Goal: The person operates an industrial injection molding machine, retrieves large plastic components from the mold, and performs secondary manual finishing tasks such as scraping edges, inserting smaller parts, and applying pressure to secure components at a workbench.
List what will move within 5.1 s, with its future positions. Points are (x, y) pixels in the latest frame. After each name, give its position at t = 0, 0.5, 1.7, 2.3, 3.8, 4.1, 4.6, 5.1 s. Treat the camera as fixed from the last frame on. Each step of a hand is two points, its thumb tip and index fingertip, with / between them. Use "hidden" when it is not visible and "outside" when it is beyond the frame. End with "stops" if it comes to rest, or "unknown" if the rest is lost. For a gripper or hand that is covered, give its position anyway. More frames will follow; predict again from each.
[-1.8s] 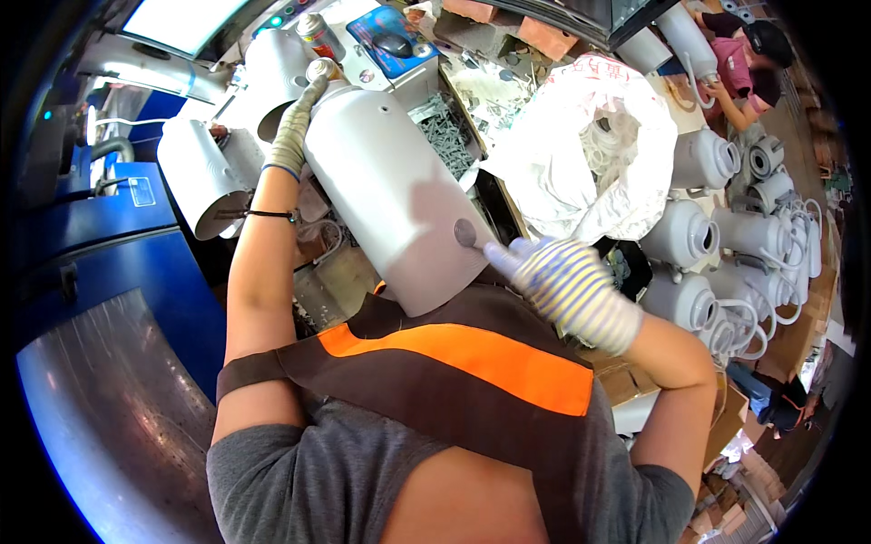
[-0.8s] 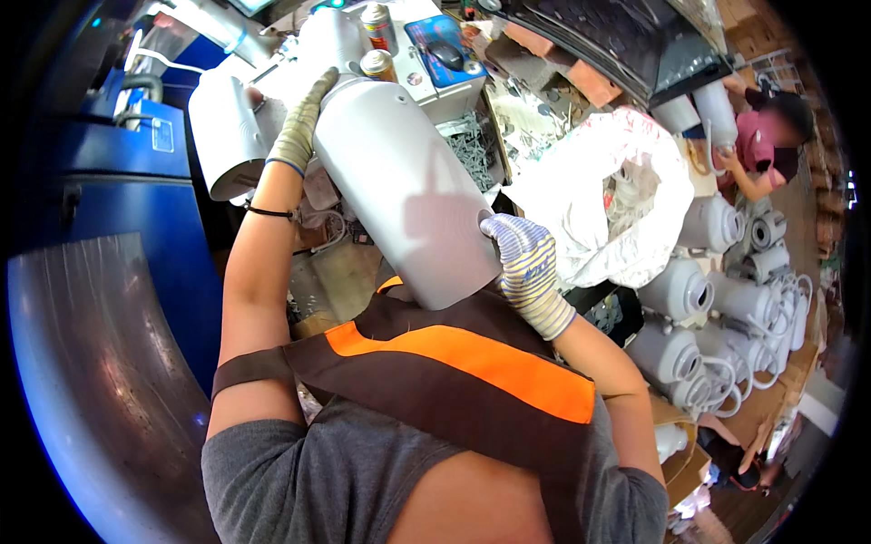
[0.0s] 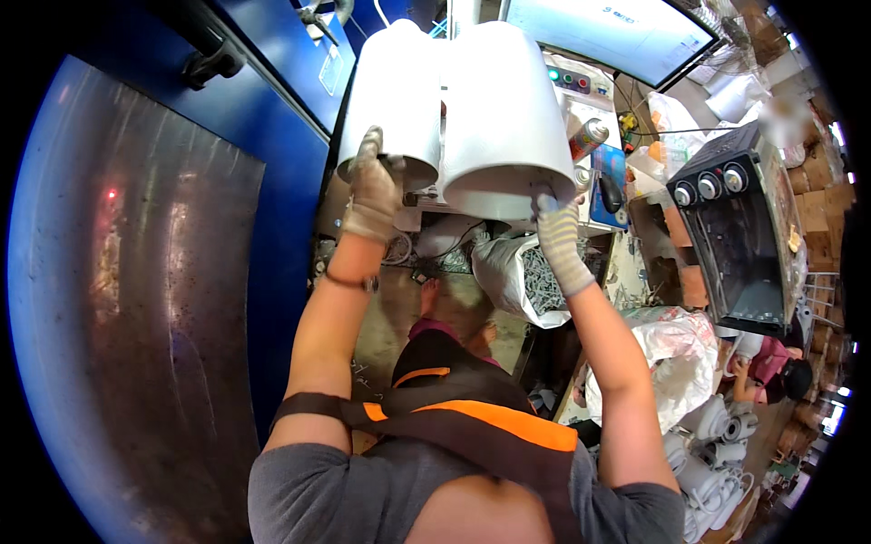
gray plastic flask shell: (504, 122) (410, 122) (428, 133) stops
gray plastic flask shell: (395, 106) (344, 308) (406, 298) (556, 339) (634, 422) (630, 417) (635, 416) (627, 394)
gray curved plastic handle: hidden hidden hidden (587, 464) (705, 456) (672, 402) (684, 392) (701, 381)
left hand: (371, 131)/(381, 136) (334, 344)/(344, 339) (393, 292)/(399, 292) (666, 296)/(663, 288) (645, 450)/(672, 435) (632, 447)/(661, 431) (645, 439)/(670, 429) (649, 410)/(668, 396)
right hand: (536, 193)/(538, 182) (445, 191)/(454, 173) (452, 308)/(457, 268) (567, 478)/(582, 465) (670, 473)/(665, 467) (644, 425)/(629, 424) (662, 415)/(656, 415) (680, 402)/(669, 396)

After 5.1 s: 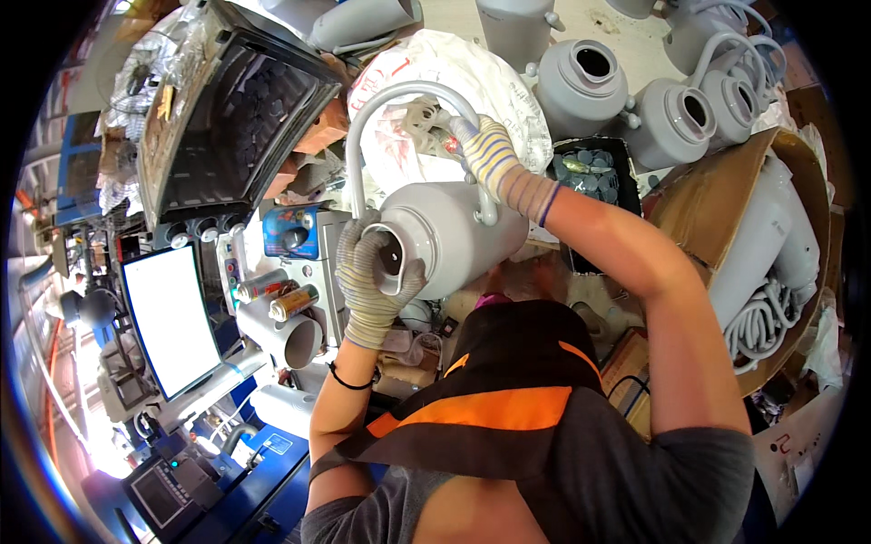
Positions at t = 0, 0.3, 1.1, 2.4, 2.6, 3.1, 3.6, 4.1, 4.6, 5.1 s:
gray plastic flask shell: (442, 237) (447, 236) (450, 234) (465, 308) (478, 315) (494, 322) (589, 305) (623, 70) hidden hidden
gray curved plastic handle: (408, 88) (387, 101) (381, 137) (256, 200) (305, 139) (288, 200) (351, 86) hidden hidden hidden
blue sliding machine door with window: (265, 533) (265, 533) (265, 533) (265, 533) (265, 533) (265, 533) (265, 533) (265, 533) outside outside
left hand: (418, 257)/(389, 236) (424, 257)/(403, 250) (404, 204)/(422, 190) (336, 296)/(351, 316) (405, 278)/(427, 279) (404, 314)/(423, 319) (445, 243)/(455, 192) (290, 423)/(279, 427) (240, 531)/(244, 527) outside
right hand: (451, 118)/(456, 129) (424, 125)/(441, 125) (448, 257)/(455, 206) (521, 336)/(576, 297) (528, 340)/(596, 314) (538, 339)/(596, 310) (650, 334)/(708, 334) outside (450, 64)/(431, 49) (350, 436)/(348, 429)

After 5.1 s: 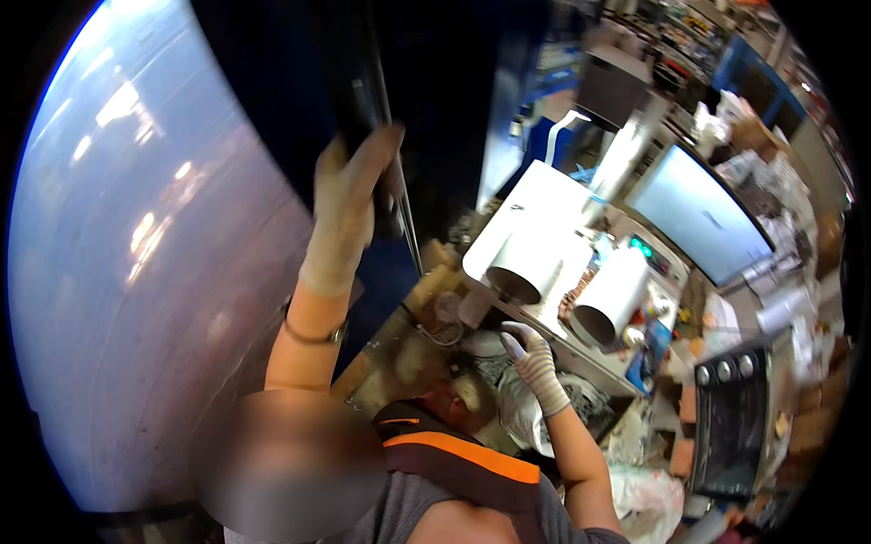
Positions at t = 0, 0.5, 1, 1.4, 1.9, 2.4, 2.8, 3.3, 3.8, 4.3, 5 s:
blue sliding machine door with window: (163, 258) (110, 486) hidden (138, 524) (157, 365) (607, 167) (649, 343) stops
gray plastic flask shell: hidden (100, 161) (101, 166) (87, 181) (463, 241) (534, 366) (583, 378) (637, 485) (640, 496) (628, 479) (631, 450)
gray spoked plastic sprue: hidden hidden hidden (157, 123) (480, 243) (544, 364) (575, 377) (566, 461) (579, 482) (581, 504) (580, 503)
red-handled cutting pliers: hidden hidden hidden hidden hidden hidden hidden hidden (615, 519) (569, 507) (555, 523)
left hand: (392, 128)/(388, 159) (156, 449)/(172, 435) (125, 392)/(133, 380) (160, 443)/(164, 423) (231, 359)/(234, 328) (512, 68)/(499, 75) (540, 188)/(533, 137) (548, 465)/(585, 456) (562, 486)/(591, 481) (572, 496)/(590, 492) (572, 501)/(601, 487)
right hand: (504, 336)/(505, 327) (174, 199)/(179, 201) (140, 106)/(146, 114) (141, 141)/(148, 133) (470, 263)/(486, 257) (526, 374)/(536, 378) (554, 388)/(563, 391) (608, 494)/(610, 494) (615, 526)/(621, 525) (590, 525)/(590, 525) (586, 517)/(571, 528)

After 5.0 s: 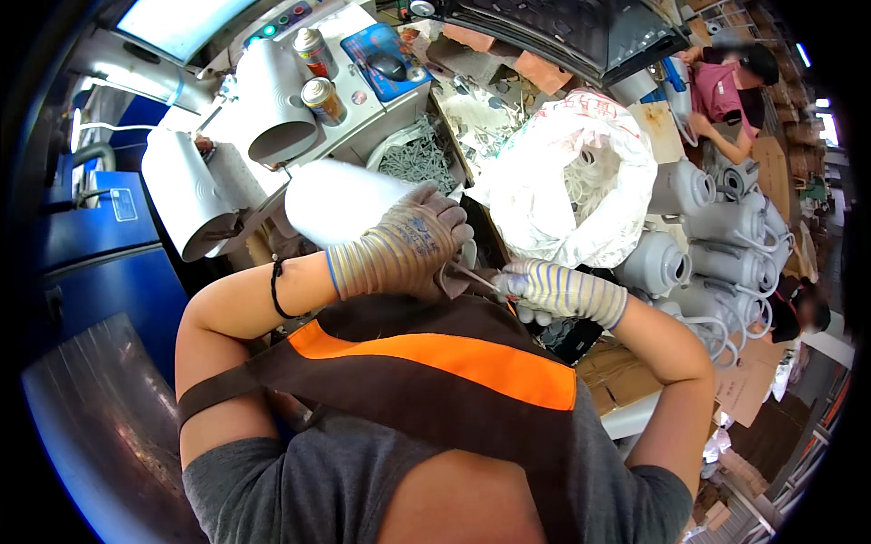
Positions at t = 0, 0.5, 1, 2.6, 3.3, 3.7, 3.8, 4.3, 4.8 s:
gray plastic flask shell: (367, 218) (417, 143) (447, 91) (559, 178) (373, 159) (337, 180) (360, 194) (389, 193) (389, 202)
gray spoked plastic sprue: (465, 275) (462, 208) hidden hidden hidden hidden hidden hidden hidden
red-handled cutting pliers: (501, 290) (450, 234) (561, 193) hidden (564, 187) stops
dark gray round disc: hidden hidden hidden hidden hidden (474, 85) (465, 166) (471, 254) (475, 266)
left hand: (452, 287)/(465, 233) (451, 209)/(451, 169) (447, 113)/(451, 86) (579, 221)/(578, 211) (346, 147)/(323, 145) (245, 95)/(254, 88) (274, 82)/(292, 84) (309, 67)/(327, 76) (300, 83)/(320, 90)
right hand: (495, 276)/(505, 295) (457, 217)/(449, 237) (567, 200)/(574, 196) (607, 185)/(625, 165) (513, 14)/(513, 11) (487, 78)/(476, 79) (482, 151)/(469, 154) (487, 247)/(481, 245) (489, 263)/(485, 255)

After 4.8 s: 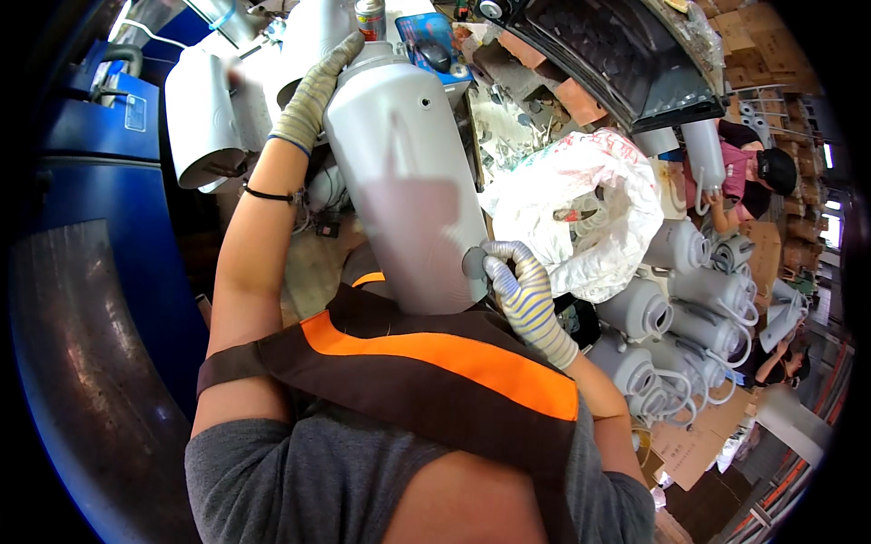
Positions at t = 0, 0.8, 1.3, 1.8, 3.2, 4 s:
gray plastic flask shell: (406, 180) (390, 184) (387, 187) (404, 169) (400, 204) (415, 200)
dark gray round disc: (475, 262) (460, 260) (458, 256) (468, 260) (438, 295) (449, 271)
thin metal scraping knife: hidden hidden hidden hidden (561, 234) (482, 306)
left hand: (359, 38)/(372, 52) (332, 49)/(351, 58) (326, 57)/(348, 68) (300, 35)/(341, 41) (422, 73)/(411, 78) (423, 56)/(428, 72)
right hand: (490, 262)/(487, 255) (457, 280)/(466, 245) (456, 272)/(463, 235) (496, 255)/(470, 233) (560, 220)/(560, 224) (507, 331)/(501, 310)

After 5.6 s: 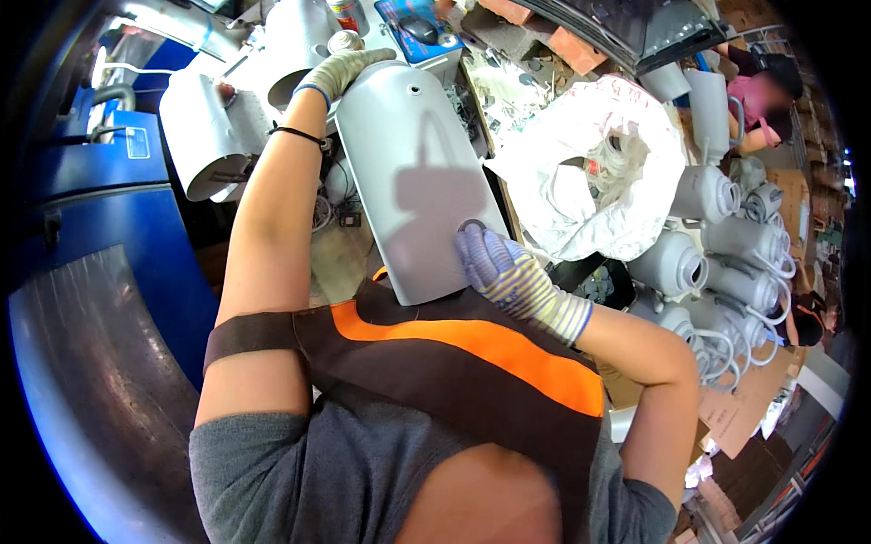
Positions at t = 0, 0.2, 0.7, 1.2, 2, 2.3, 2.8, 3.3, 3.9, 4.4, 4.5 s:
gray plastic flask shell: (204, 136) (204, 136) (204, 136) (204, 136) (204, 136) (204, 136) (204, 136) (204, 136) (204, 136) (192, 136) (171, 147)
gray plastic flask shell: (415, 184) (414, 186) (415, 179) (421, 151) (383, 182) (418, 177) (439, 176) (437, 193) (421, 177) (290, 103) (251, 78)
dark gray round disc: (472, 230) (475, 216) (477, 213) (473, 202) (416, 273) (449, 250) (473, 242) (477, 254) (481, 228) hidden hidden
thin metal scraping knife: hidden hidden hidden hidden hidden (581, 198) (510, 270) (488, 274) hidden hidden hidden
left hand: (355, 57)/(379, 49) (346, 70)/(369, 63) (350, 74)/(374, 67) (343, 32)/(352, 36) (343, 69)/(363, 55) (398, 61)/(399, 66) (418, 36)/(422, 59) (428, 77)/(421, 71) (392, 62)/(385, 55) (190, 168)/(204, 164) (172, 161)/(179, 155)
right hand: (483, 259)/(462, 235) (492, 251)/(473, 222) (497, 244)/(482, 223) (524, 226)/(532, 195) (592, 167)/(590, 164) (582, 213)/(578, 186) (531, 289)/(533, 271) (515, 285)/(522, 286) (525, 249)/(509, 208) (367, 111)/(368, 91) (312, 84)/(318, 61)

